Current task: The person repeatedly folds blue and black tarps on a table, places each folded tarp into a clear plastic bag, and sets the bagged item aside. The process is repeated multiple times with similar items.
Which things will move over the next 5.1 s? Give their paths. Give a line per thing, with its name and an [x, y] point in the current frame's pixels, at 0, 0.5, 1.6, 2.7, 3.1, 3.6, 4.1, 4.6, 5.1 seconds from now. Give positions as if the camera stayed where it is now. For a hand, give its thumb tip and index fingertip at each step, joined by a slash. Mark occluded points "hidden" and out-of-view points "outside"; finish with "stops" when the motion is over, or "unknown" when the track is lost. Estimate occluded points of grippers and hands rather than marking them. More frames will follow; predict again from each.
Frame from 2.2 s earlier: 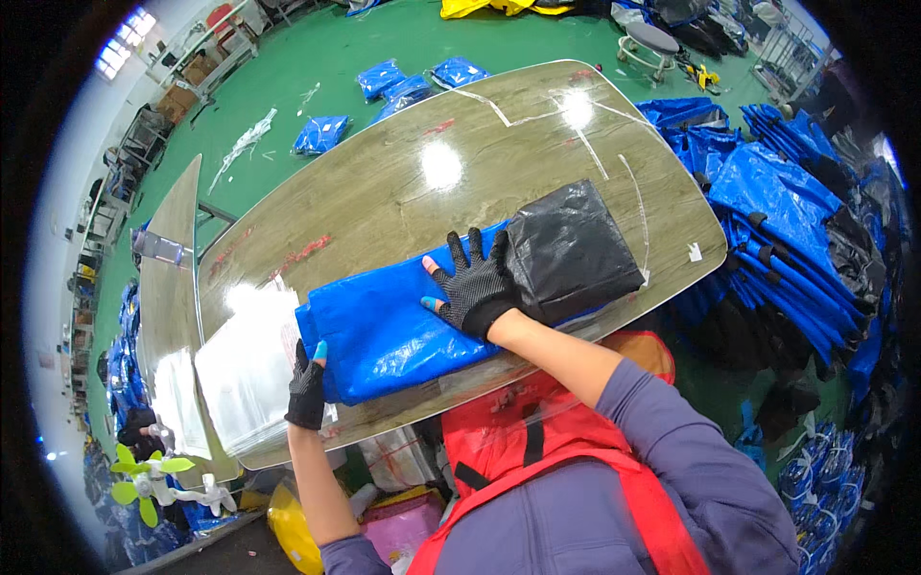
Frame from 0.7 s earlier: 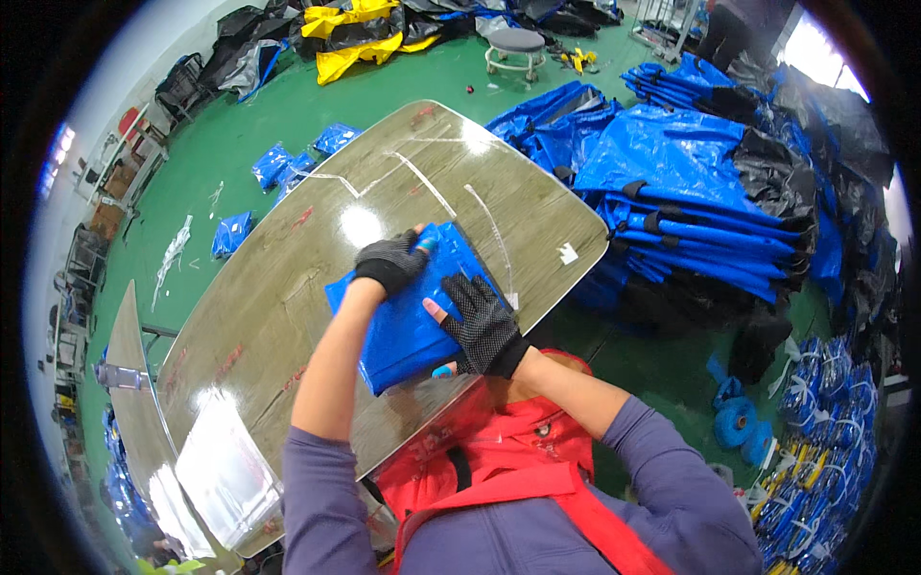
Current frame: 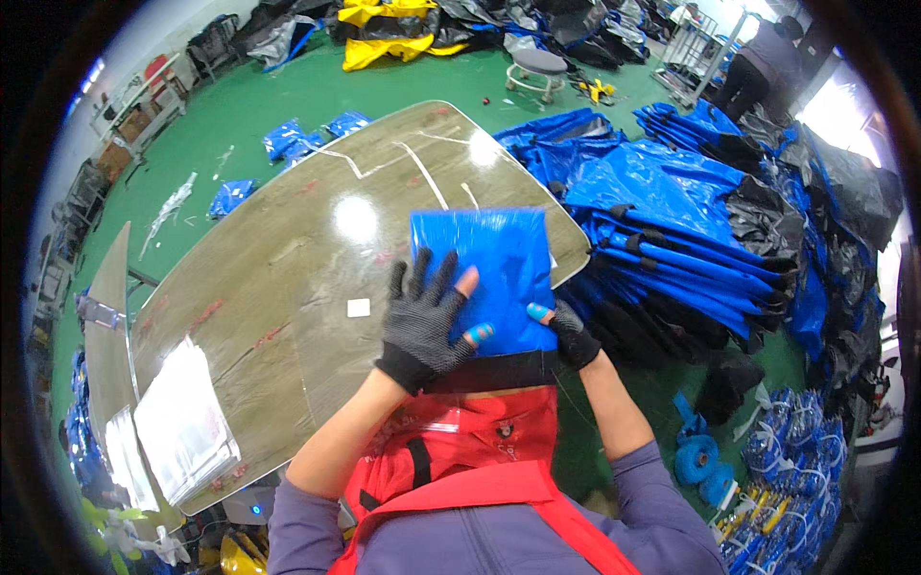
blue and black tarp: [485, 292] [504, 311] [499, 363] [404, 418] [396, 422] [399, 419] stops
clear plastic bag: [353, 333] [326, 324] [322, 323] [325, 316] [313, 321] [317, 316] [309, 310] [308, 310] [330, 301]
left hand: [472, 325]/[451, 269] [344, 313]/[323, 283] [382, 347]/[377, 341] [359, 350]/[354, 348] [352, 376]/[343, 374] [359, 375]/[348, 352] [374, 352]/[366, 341] [373, 345]/[369, 342] [386, 378]/[384, 371]
right hand: [526, 307]/[514, 290] [556, 322]/[541, 310] [549, 347]/[538, 333] [465, 384]/[461, 367] [419, 337]/[423, 340] [410, 341]/[423, 351] [417, 326]/[425, 331] [422, 330]/[430, 333] [456, 316]/[457, 316]

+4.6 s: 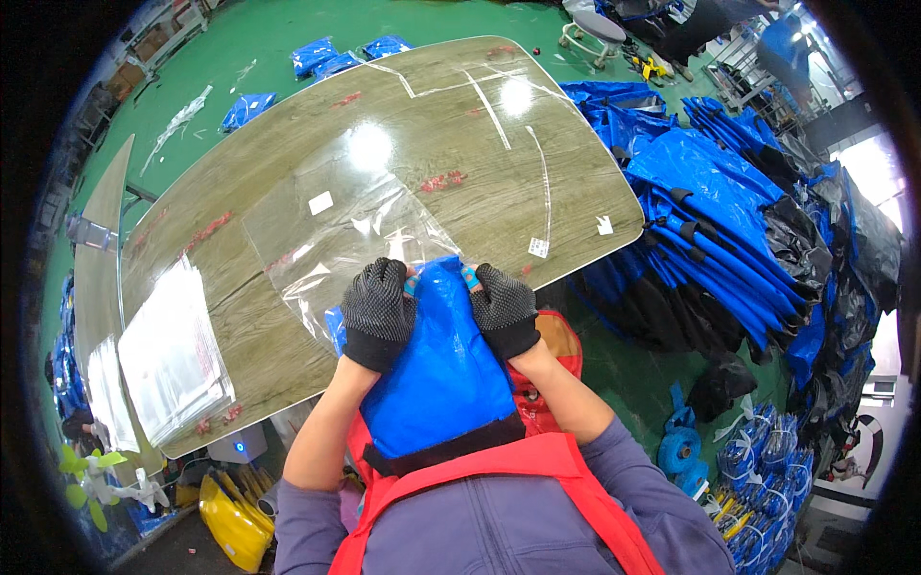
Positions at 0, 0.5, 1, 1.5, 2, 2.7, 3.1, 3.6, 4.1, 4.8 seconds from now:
blue and black tarp: [435, 367] [434, 366] [440, 371] [439, 377] [428, 325] [428, 347] [415, 364] [425, 365] [411, 377] [408, 377]
clear plastic bag: [353, 233] [379, 227] [428, 247] [445, 250] [412, 251] [417, 269] [402, 282] [407, 299] [397, 315] [402, 351]
left hand: [412, 282]/[407, 278] [421, 321]/[419, 313] [401, 400]/[385, 376] [361, 362]/[359, 363] [394, 311]/[384, 289] [374, 350]/[367, 321] [373, 401]/[366, 353] [374, 404]/[369, 360] [344, 385]/[361, 371] [328, 379]/[339, 348]
right hand: [468, 273]/[474, 277] [506, 264]/[502, 263] [489, 370]/[485, 344] [487, 378]/[497, 398] [479, 360]/[461, 348] [483, 409]/[475, 377] [472, 387]/[458, 343] [492, 371]/[459, 344] [468, 382]/[453, 348] [464, 366]/[455, 345]

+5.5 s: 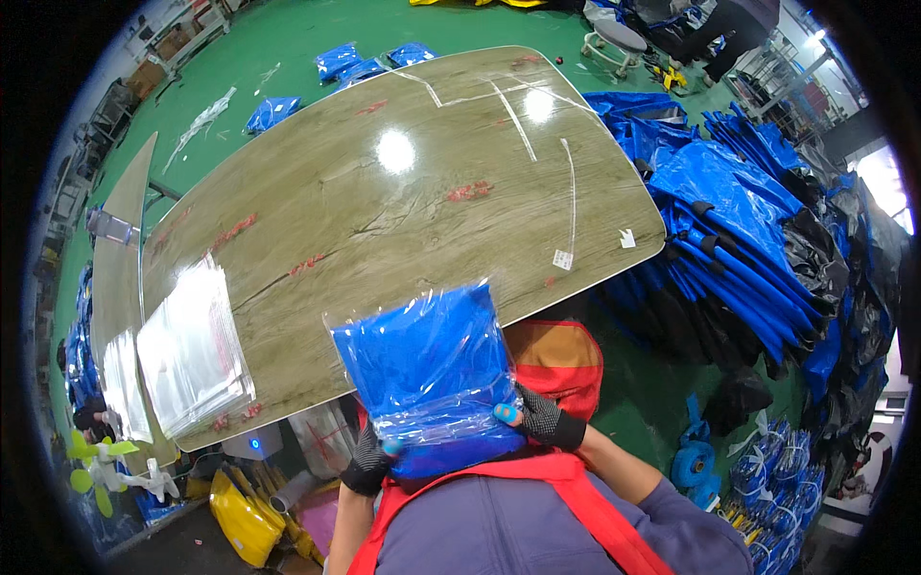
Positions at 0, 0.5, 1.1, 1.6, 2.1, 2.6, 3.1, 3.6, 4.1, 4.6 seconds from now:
blue and black tarp: [429, 381] [437, 310] [434, 365] [463, 300] [440, 363] [451, 356] [446, 359] [431, 357] [414, 365] [360, 93]
clear plastic bag: [426, 371] [437, 321] [435, 358] [459, 273] [431, 337] [441, 330] [442, 342] [431, 357] [413, 360] [360, 93]
thin adhesive backing strip: hidden hidden hidden hidden hidden [367, 222] [604, 93] [478, 95] stops
left hand: [410, 421]/[382, 388] [347, 320]/[288, 265] [345, 336]/[357, 329] [354, 251]/[347, 138] [377, 329]/[372, 312] [326, 242]/[350, 237] [305, 263]/[327, 255] [326, 369]/[339, 353] [378, 344]/[346, 310] [322, 169]/[337, 160]
right hand: [491, 408]/[479, 367] [495, 228]/[498, 191] [492, 298]/[483, 291] [442, 175]/[407, 190] [467, 247]/[452, 247] [401, 219]/[388, 203] [602, 58]/[600, 52] [529, 337]/[504, 320] [584, 255]/[581, 224] [723, 230]/[724, 207]

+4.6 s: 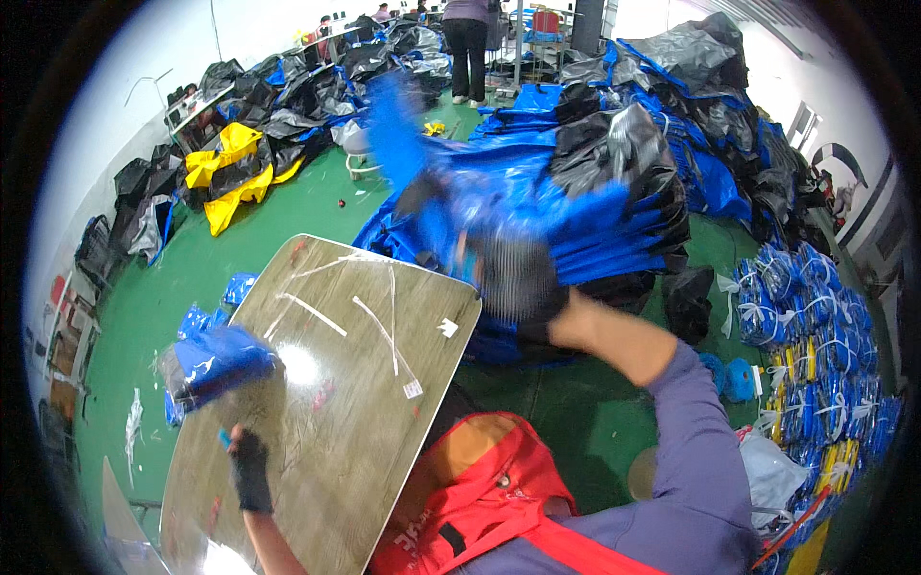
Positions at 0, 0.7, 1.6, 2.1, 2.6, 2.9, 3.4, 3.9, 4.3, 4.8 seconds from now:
blue and black tarp: [219, 362] hidden hidden [212, 334] stops
clear plastic bag: [219, 362] hidden hidden [212, 334] stops
blue and black tarp: [518, 194] [356, 438] [342, 465] [341, 459] [372, 482] [368, 476] [372, 476] [372, 468] [361, 449] [349, 459]
left hand: [232, 443]/[237, 429] [247, 504]/[241, 493] [384, 431]/[352, 399] [332, 426]/[308, 399] [203, 547]/[190, 546] [259, 489]/[233, 477] [340, 437]/[319, 404] [324, 433]/[305, 408] [422, 402]/[406, 365] outside
right hand: [471, 275]/[461, 254] [427, 272]/[443, 255] [432, 406]/[396, 360] [251, 332]/[248, 315] [360, 407]/[336, 426] [341, 400]/[320, 384] [376, 387]/[342, 352] [408, 352]/[381, 338] [431, 408]/[422, 393] [386, 376]/[384, 365]

